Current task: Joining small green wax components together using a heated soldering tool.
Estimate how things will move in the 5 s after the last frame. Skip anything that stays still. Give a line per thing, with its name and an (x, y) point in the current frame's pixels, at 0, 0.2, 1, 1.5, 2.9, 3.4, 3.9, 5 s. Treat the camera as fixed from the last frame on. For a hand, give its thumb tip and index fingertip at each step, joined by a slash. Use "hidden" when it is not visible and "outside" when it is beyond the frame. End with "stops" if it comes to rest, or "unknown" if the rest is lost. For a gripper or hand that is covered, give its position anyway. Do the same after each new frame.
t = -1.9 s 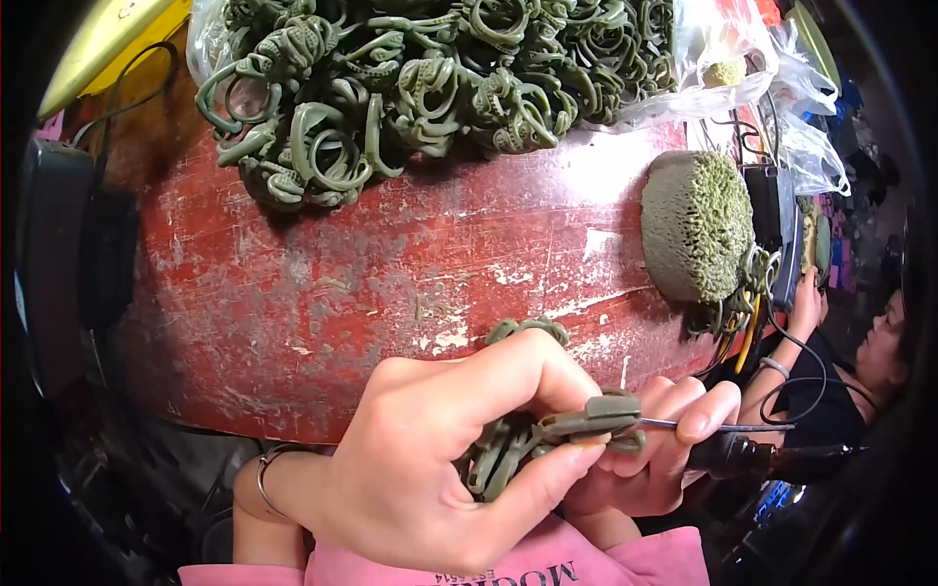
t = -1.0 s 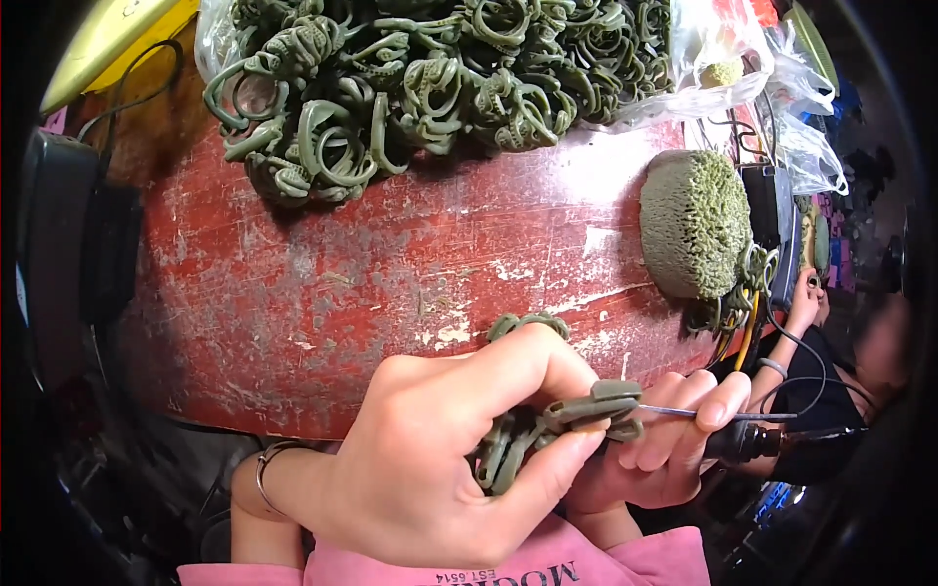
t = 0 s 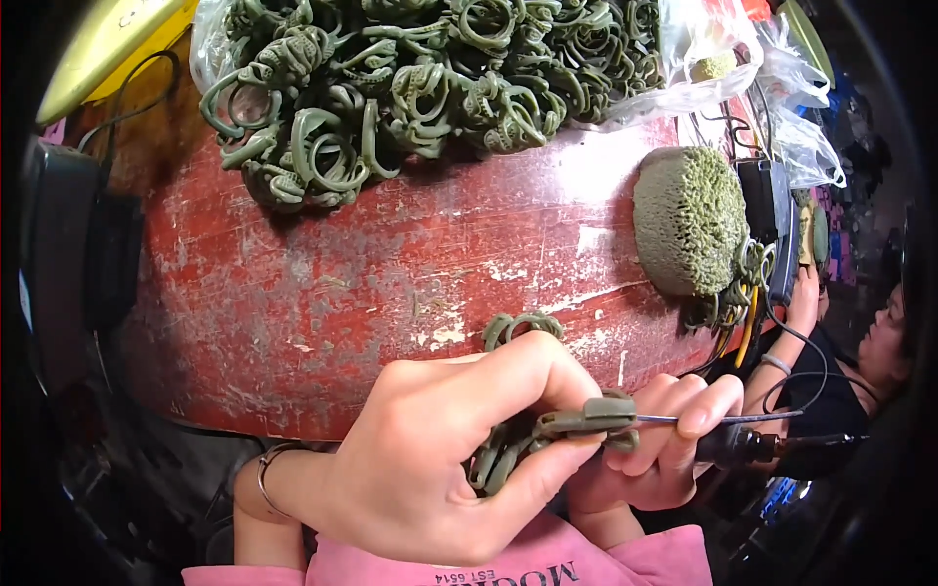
green wax ring piece: (594, 420) (595, 420) (600, 414) (596, 416) (589, 408) (577, 386) (574, 422) (586, 451)
bunch of green wax rings: (500, 454) (498, 450) (503, 447) (504, 450) (496, 441) (479, 436) (465, 448) (454, 495)
thin flat metal blade: (715, 419) (715, 415) (717, 409) (715, 417) (713, 410) (711, 385) (712, 376) (710, 450)
black soldering iron: (750, 447) (745, 440) (750, 433) (744, 446) (746, 437) (739, 407) (721, 410) (734, 483)
left hand: (587, 440)/(573, 424) (595, 441)/(572, 407) (583, 439)/(567, 388) (585, 429)/(568, 388) (587, 433)/(566, 377) (578, 419)/(565, 381) (553, 449)/(568, 417) (560, 482)/(538, 442)
right hand: (697, 430)/(688, 418) (690, 425)/(685, 415) (693, 414)/(694, 409) (675, 419)/(678, 408) (691, 422)/(688, 407) (685, 396)/(669, 393) (658, 383)/(611, 362) (707, 464)/(661, 455)

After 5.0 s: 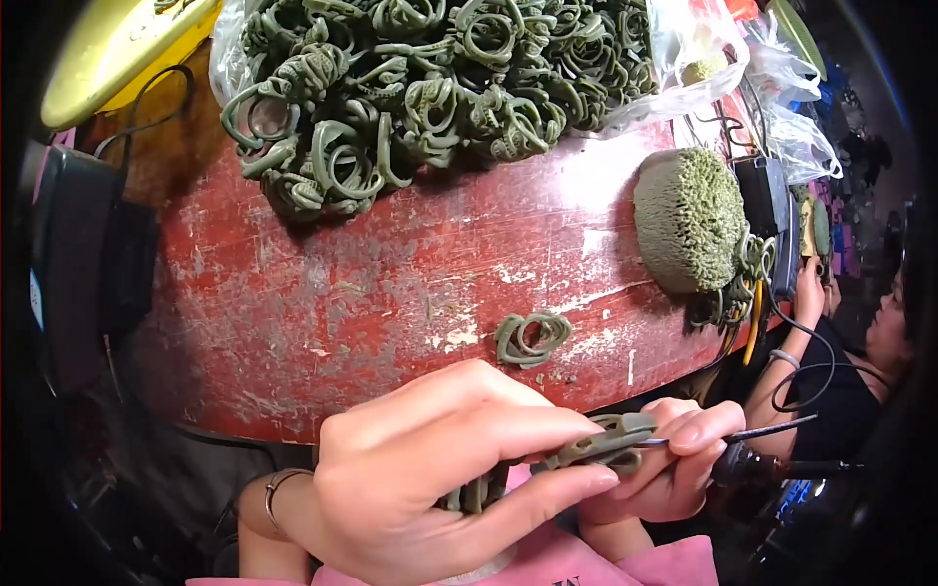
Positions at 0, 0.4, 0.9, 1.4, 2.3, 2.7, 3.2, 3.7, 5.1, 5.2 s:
green wax ring piece: (604, 442) (588, 427) (590, 429) (590, 415) (589, 405) (592, 400) (595, 398) (592, 395) (607, 414) (607, 415)
bunch of green wax rings: (475, 492) (456, 464) (461, 463) (478, 442) (481, 424) (484, 422) (488, 424) (484, 423) (495, 441) (492, 444)
left hand: (579, 477)/(557, 433) (573, 452)/(539, 407) (575, 466)/(553, 419) (573, 461)/(575, 408) (570, 438)/(574, 395) (573, 435)/(579, 393) (577, 433)/(575, 388) (578, 433)/(582, 386) (580, 462)/(573, 421) (578, 451)/(575, 407)
right hand: (724, 450)/(677, 446) (737, 440)/(679, 419) (734, 460)/(685, 432) (718, 462)/(683, 439) (709, 470)/(673, 432) (725, 463)/(694, 428) (716, 459)/(690, 425) (709, 448)/(681, 427) (713, 470)/(679, 435) (715, 474)/(686, 438)

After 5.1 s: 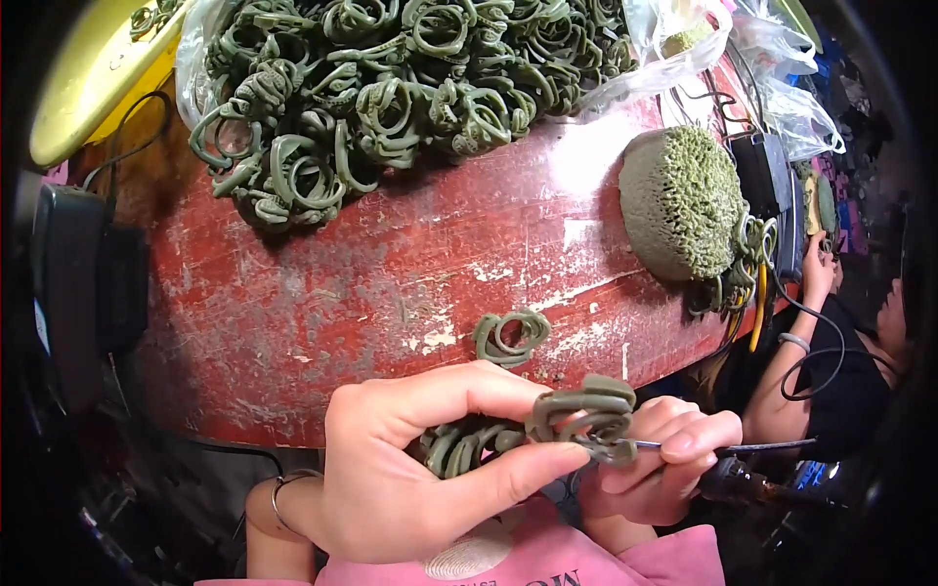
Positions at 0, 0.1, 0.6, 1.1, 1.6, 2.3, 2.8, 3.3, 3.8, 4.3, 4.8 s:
green wax ring piece: (585, 418) (584, 419) (590, 430) (577, 402) (561, 395) (484, 333) (497, 337) stops
bunch of green wax rings: (467, 445) (464, 448) (463, 494) (468, 482) (457, 472) (407, 404) (406, 408) (404, 413) (402, 415) (399, 412) (396, 408)
thin flat metal blade: (718, 448) (720, 449) (717, 452) (714, 446) (734, 429) (640, 420) (624, 435) stops
black soldering iron: (744, 483) (749, 484) (749, 491) (742, 493) (748, 474) (629, 387) (596, 397) (592, 403) (590, 404) (589, 406) (602, 410)
left hand: (557, 467)/(548, 426) (554, 456)/(550, 411) (551, 442)/(548, 422) (543, 425)/(539, 401) (551, 433)/(523, 411) (479, 382)/(473, 336) (468, 380)/(446, 355) (476, 386)/(444, 354) (481, 382)/(447, 355) (478, 379)/(442, 350) (464, 376)/(427, 346)
right hand: (703, 476)/(668, 438) (706, 480)/(676, 440) (717, 461)/(686, 470) (692, 463)/(678, 427) (717, 417)/(708, 390) (582, 410)/(607, 362) (554, 431)/(589, 402) (547, 435)/(590, 409) (547, 432)/(587, 408) (541, 435)/(587, 407) (549, 445)/(588, 411)

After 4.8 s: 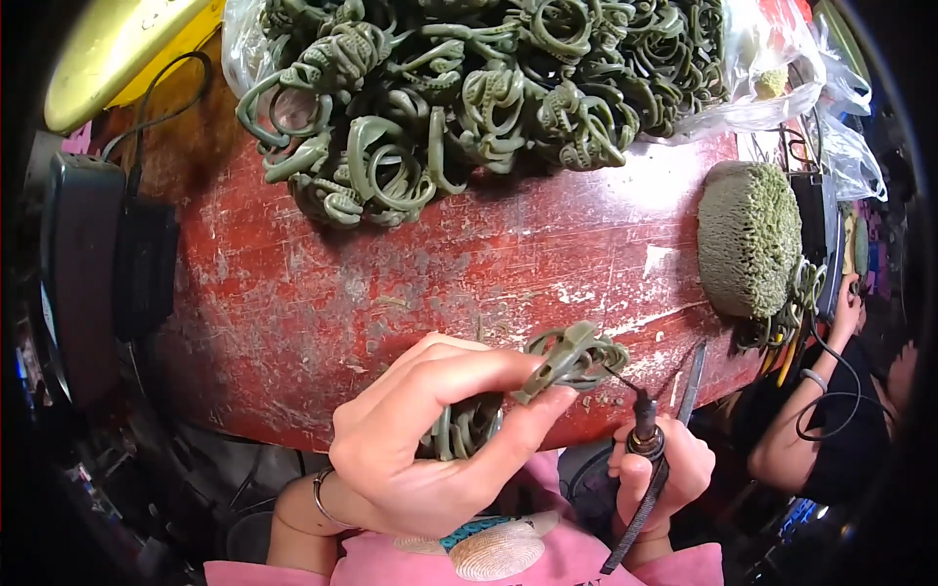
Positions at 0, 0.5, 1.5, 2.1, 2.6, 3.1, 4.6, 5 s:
green wax ring piece: (573, 360) (612, 452) (561, 382) (563, 386) (561, 387) (561, 386) (573, 381) (574, 375)
bunch of green wax rings: (465, 429) (504, 491) (477, 419) (478, 420) (476, 421) (476, 420) (493, 432) (476, 425)
thin flat metal blade: (664, 461) (699, 446) (667, 454) (668, 452) (666, 451) (669, 451) (715, 447) (732, 424)
black soldering iron: (645, 432) (709, 426) (631, 425) (627, 425) (625, 425) (628, 428) (728, 478) (761, 437)
left hand: (535, 398)/(508, 369) (592, 533)/(594, 449) (571, 436)/(525, 353) (586, 451)/(530, 355) (582, 455)/(530, 356) (585, 454)/(532, 356) (563, 428)/(547, 340) (557, 415)/(536, 362)
right hand: (593, 463)/(630, 431) (618, 438)/(628, 415) (590, 454)/(635, 421) (585, 454)/(634, 426) (582, 452)/(630, 425) (585, 452)/(631, 427) (734, 511)/(686, 478) (719, 423)/(683, 390)

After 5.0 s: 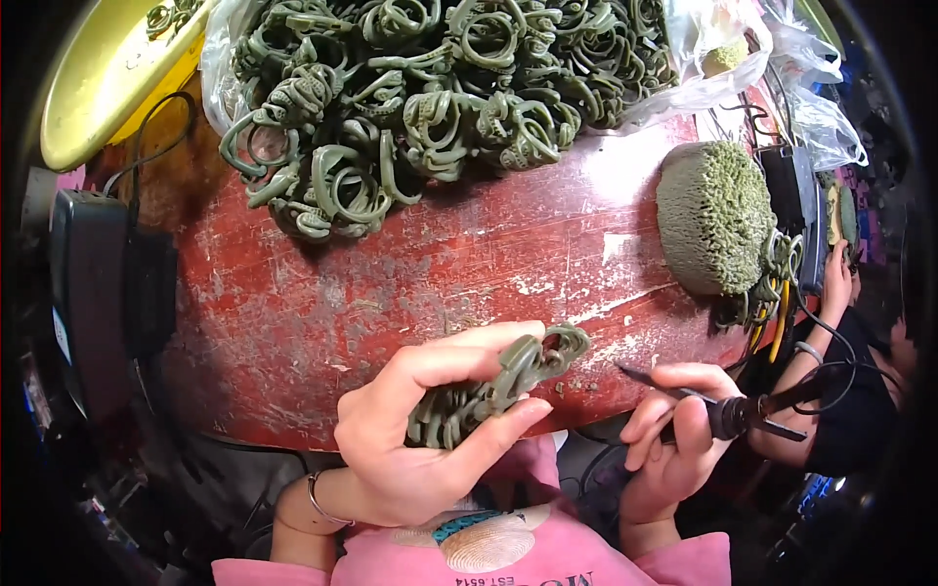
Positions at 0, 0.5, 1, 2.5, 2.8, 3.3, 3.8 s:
green wax ring piece: (536, 362) (562, 418) (568, 414) (584, 447) (572, 422) stops
bunch of green wax rings: (447, 413) (455, 437) (467, 437) (474, 457) (469, 444) stops
thin flat metal blade: (711, 403) (706, 450) (707, 465) (705, 459) (698, 470) stops
black soldering iron: (743, 413) (738, 478) (739, 495) (733, 492) (744, 502) (736, 510) (733, 509)
left hand: (526, 401)/(496, 351) (549, 452)/(526, 411) (563, 448)/(534, 422) (571, 490)/(557, 446) (557, 457)/(520, 437) (558, 460)/(522, 431) (564, 461)/(529, 434)
right hand: (694, 402)/(659, 373) (699, 461)/(677, 445) (696, 481)/(690, 457) (670, 483)/(662, 453) (657, 443)/(655, 478) (682, 481)/(685, 471) (680, 484)/(680, 469)

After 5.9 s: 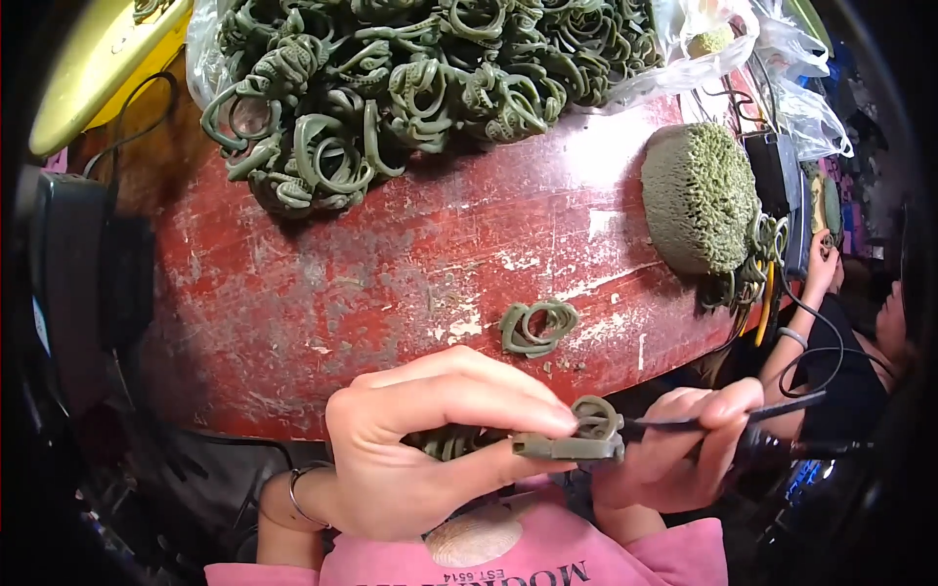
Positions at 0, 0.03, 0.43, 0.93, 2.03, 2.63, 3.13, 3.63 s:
green wax ring piece: (577, 432) (574, 430) (574, 445) (574, 438) (575, 427) (599, 445) (592, 446) (587, 452)
bunch of green wax rings: (454, 441) (451, 441) (455, 457) (457, 444) (465, 476) (465, 472) (478, 488) (458, 478)
thin flat metal blade: (723, 419) (719, 426) (710, 450) (699, 448) (708, 445) (721, 443) (692, 435) (692, 424)
black soldering iron: (764, 447) (759, 454) (733, 486) (729, 482) (738, 483) (735, 481) (725, 466) (733, 457)
left hand: (558, 463)/(547, 428) (559, 464)/(544, 429) (560, 483)/(530, 442) (573, 486)/(539, 443) (558, 455)/(535, 431) (542, 457)/(568, 435) (532, 457)/(564, 463) (540, 468)/(550, 443)
right hand: (719, 420)/(697, 408) (722, 438)/(697, 416) (683, 474)/(663, 452) (677, 454)/(654, 444) (697, 468)/(683, 428) (700, 439)/(668, 423) (695, 448)/(651, 424) (704, 443)/(652, 410)

